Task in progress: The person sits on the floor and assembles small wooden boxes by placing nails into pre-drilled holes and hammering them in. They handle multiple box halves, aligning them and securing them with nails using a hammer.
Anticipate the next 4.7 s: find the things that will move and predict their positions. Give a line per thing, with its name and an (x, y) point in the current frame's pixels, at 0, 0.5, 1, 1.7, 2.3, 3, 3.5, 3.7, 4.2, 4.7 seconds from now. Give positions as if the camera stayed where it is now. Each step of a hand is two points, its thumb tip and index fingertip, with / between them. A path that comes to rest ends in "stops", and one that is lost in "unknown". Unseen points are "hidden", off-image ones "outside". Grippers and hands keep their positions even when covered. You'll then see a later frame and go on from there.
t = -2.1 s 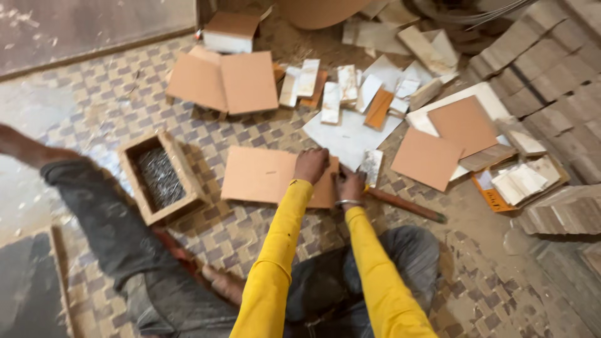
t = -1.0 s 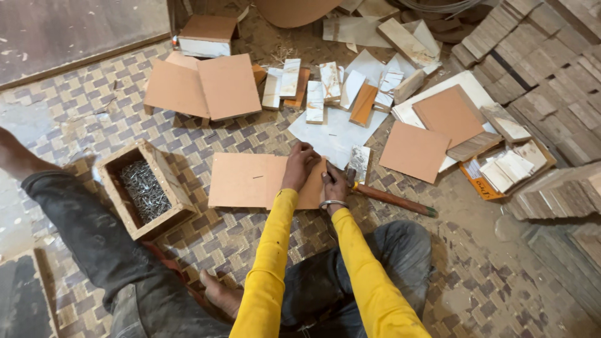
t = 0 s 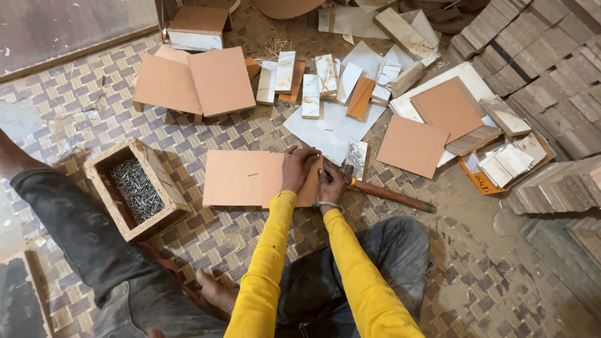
hammer with orange wooden handle: (380, 192) (380, 192) (382, 192) (358, 164) (356, 164) (356, 168) (360, 169) (356, 170) (358, 167) (364, 165)
left hand: (318, 153)/(318, 150) (319, 155)/(319, 151) (320, 158)/(320, 155) (317, 157)/(317, 153) (316, 155)/(317, 152) (317, 155)/(317, 152) (317, 154)/(316, 151) (316, 155)/(315, 152) (303, 159)/(305, 136) (304, 156)/(305, 133)
right hand: (320, 163)/(325, 157) (321, 164)/(325, 159) (387, 195)/(390, 187) (355, 169)/(366, 173) (354, 167)/(362, 172) (353, 175)/(367, 178) (354, 170)/(361, 169) (351, 174)/(363, 174) (353, 175)/(366, 173) (359, 169)/(367, 166)

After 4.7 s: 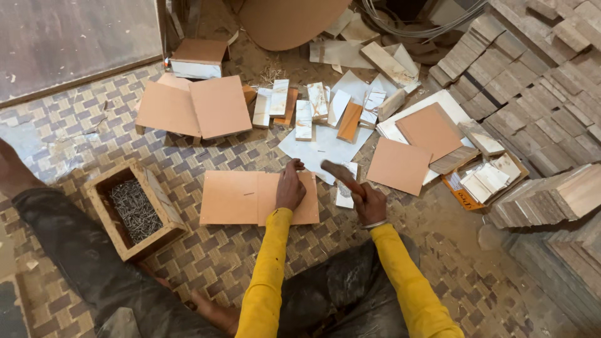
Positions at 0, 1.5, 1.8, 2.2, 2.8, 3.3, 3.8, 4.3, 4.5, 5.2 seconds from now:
hammer with orange wooden handle: (355, 187) (361, 187) (386, 194) (390, 221) stops
wooden box half with tan square panel: (287, 198) (291, 198) (290, 200) (290, 198) (328, 202) (300, 214) (278, 210) (278, 202) stops
wooden box half with tan square panel: (232, 197) (232, 197) (232, 197) (232, 197) (232, 197) (227, 196) (216, 192) stops
left hand: (298, 180)/(299, 158) (304, 181)/(305, 158) (304, 192)/(301, 178) (296, 214)/(285, 210) (308, 188)/(306, 177) (252, 198)/(246, 177) (235, 195)/(226, 176) (285, 224)/(288, 224) (285, 209)/(282, 208) (283, 212)/(286, 210)
right hand: (351, 190)/(358, 188) (352, 190)/(364, 189) (375, 198)/(391, 195) (325, 192)/(332, 178) (343, 205)/(360, 184) (314, 221)/(333, 210) (289, 225)/(297, 214) (294, 207)/(301, 192) (321, 195)/(339, 192) (337, 182)/(333, 198)

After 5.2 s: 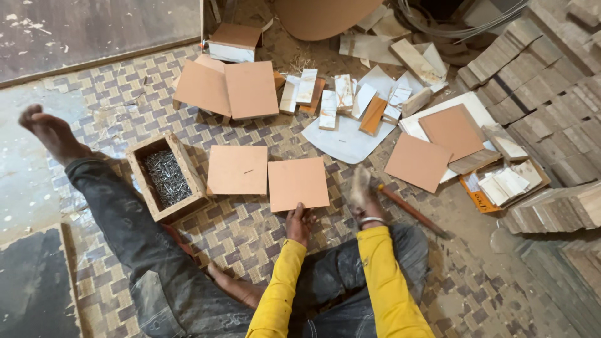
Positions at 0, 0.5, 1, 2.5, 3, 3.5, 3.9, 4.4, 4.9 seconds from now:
white marble-patterned wood block: (361, 187) (335, 194) (333, 184) hidden hidden hidden hidden hidden hidden
left hand: (300, 197)/(303, 195) (304, 201)/(308, 198) (305, 201)/(308, 198) (308, 198)/(310, 196) (308, 199)/(309, 196) (308, 199)/(309, 196) (308, 198)/(310, 196) (308, 199)/(310, 199) (247, 166)/(244, 160)
right hand: (355, 173)/(349, 189) (327, 207)/(336, 188) (323, 211)/(332, 203) (330, 209)/(333, 201) (332, 208)/(334, 201) (331, 207)/(334, 200) (331, 210)/(334, 197) (327, 220)/(329, 203) (329, 224)/(329, 204)

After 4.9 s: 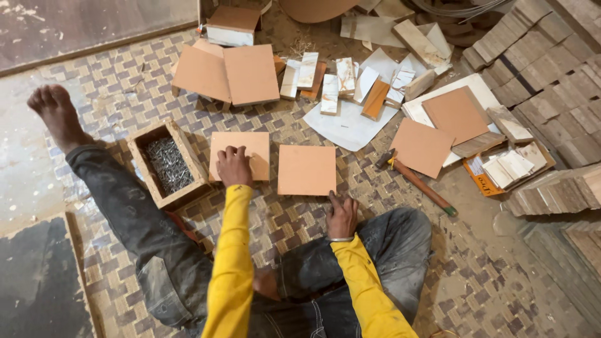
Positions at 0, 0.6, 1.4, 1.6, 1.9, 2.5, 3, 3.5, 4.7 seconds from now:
hammer with orange wooden handle: (417, 183) (417, 183) (417, 182) (417, 183) (411, 178) (380, 189) (374, 184) (377, 194) (376, 189)
small steel nail: (248, 157) (328, 186) (331, 191) (332, 191) (332, 189) (331, 189) (331, 189) hidden hidden
left hand: (248, 152)/(245, 146) (326, 184)/(327, 179) (330, 189)/(332, 184) stops
right hand: (332, 209)/(331, 190) (329, 207)/(331, 190) (410, 181)/(421, 166) (413, 185)/(421, 173) (404, 181)/(414, 176) (372, 189)/(382, 197) (371, 193)/(373, 183) (369, 201)/(376, 192) (366, 194)/(375, 187)

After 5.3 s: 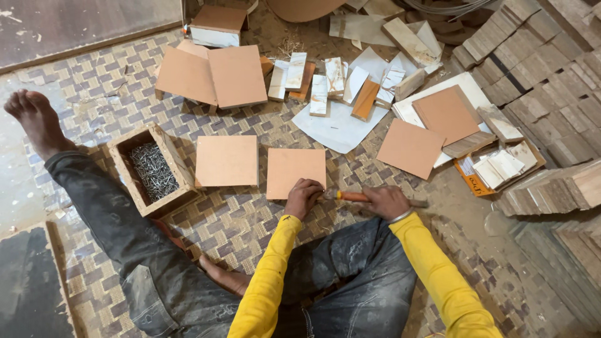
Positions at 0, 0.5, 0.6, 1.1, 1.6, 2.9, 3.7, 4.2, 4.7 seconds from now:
hammer with orange wooden handle: (367, 198) (365, 196) (367, 193) (366, 195) (367, 190) (365, 184) (388, 200) stops
wooden box half with tan square panel: (297, 174) (296, 174) (296, 174) (296, 174) (296, 174) (297, 174) (296, 174) (298, 190) (296, 191)
left hand: (321, 191)/(323, 188) (321, 192)/(322, 187) (321, 193)/(322, 188) (321, 192)/(322, 187) (311, 192)/(311, 178) (312, 189)/(311, 178) (318, 158)/(313, 142) (332, 172)/(322, 170) (329, 172)/(324, 168)
right hand: (358, 204)/(368, 195) (352, 199)/(364, 194) (353, 198)/(363, 194) (354, 201)/(366, 194) (354, 195)/(368, 189) (350, 189)/(360, 184) (352, 181)/(360, 164) (316, 183)/(325, 164) (318, 184)/(327, 165)

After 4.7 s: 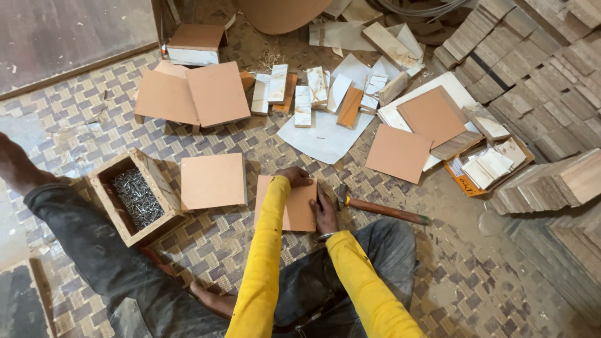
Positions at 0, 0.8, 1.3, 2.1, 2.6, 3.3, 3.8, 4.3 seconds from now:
hammer with orange wooden handle: (378, 208) (378, 208) (378, 208) (378, 208) (378, 208) (378, 208) (377, 195) (351, 186)
small steel nail: (320, 139) (320, 139) (320, 139) (312, 164) (307, 180) stops
left hand: (318, 182)/(314, 178) (318, 178)/(313, 171) (315, 179)/(311, 175) (323, 134)/(323, 129) (306, 181)/(307, 176) stops
right hand: (308, 195)/(316, 176) (312, 187)/(314, 174) (315, 182)/(314, 172) (313, 190)/(315, 185) (312, 187)/(315, 183) (335, 195)/(346, 186) (375, 200)/(379, 189) (347, 190)/(354, 187)

